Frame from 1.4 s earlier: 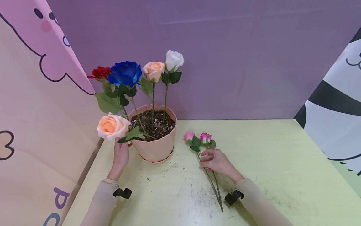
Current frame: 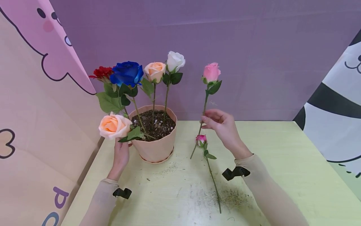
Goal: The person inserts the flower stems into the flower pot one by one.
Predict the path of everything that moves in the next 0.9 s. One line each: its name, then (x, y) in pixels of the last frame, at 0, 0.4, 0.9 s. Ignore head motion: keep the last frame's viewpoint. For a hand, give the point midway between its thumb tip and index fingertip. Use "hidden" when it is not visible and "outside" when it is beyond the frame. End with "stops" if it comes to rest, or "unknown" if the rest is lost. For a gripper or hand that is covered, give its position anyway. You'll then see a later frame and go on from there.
light pink rose: (206, 97) (205, 80) (186, 70)
right hand: (208, 117) (204, 100) (187, 93)

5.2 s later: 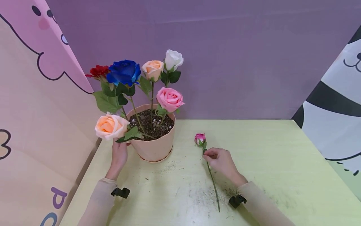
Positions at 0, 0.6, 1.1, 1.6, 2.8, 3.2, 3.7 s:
magenta rose: (208, 163) (208, 163) (207, 156) (210, 141) (216, 85) (200, 86) (185, 94)
right hand: (210, 154) (212, 160) (213, 155) (215, 141) (214, 91) (198, 93) (184, 104)

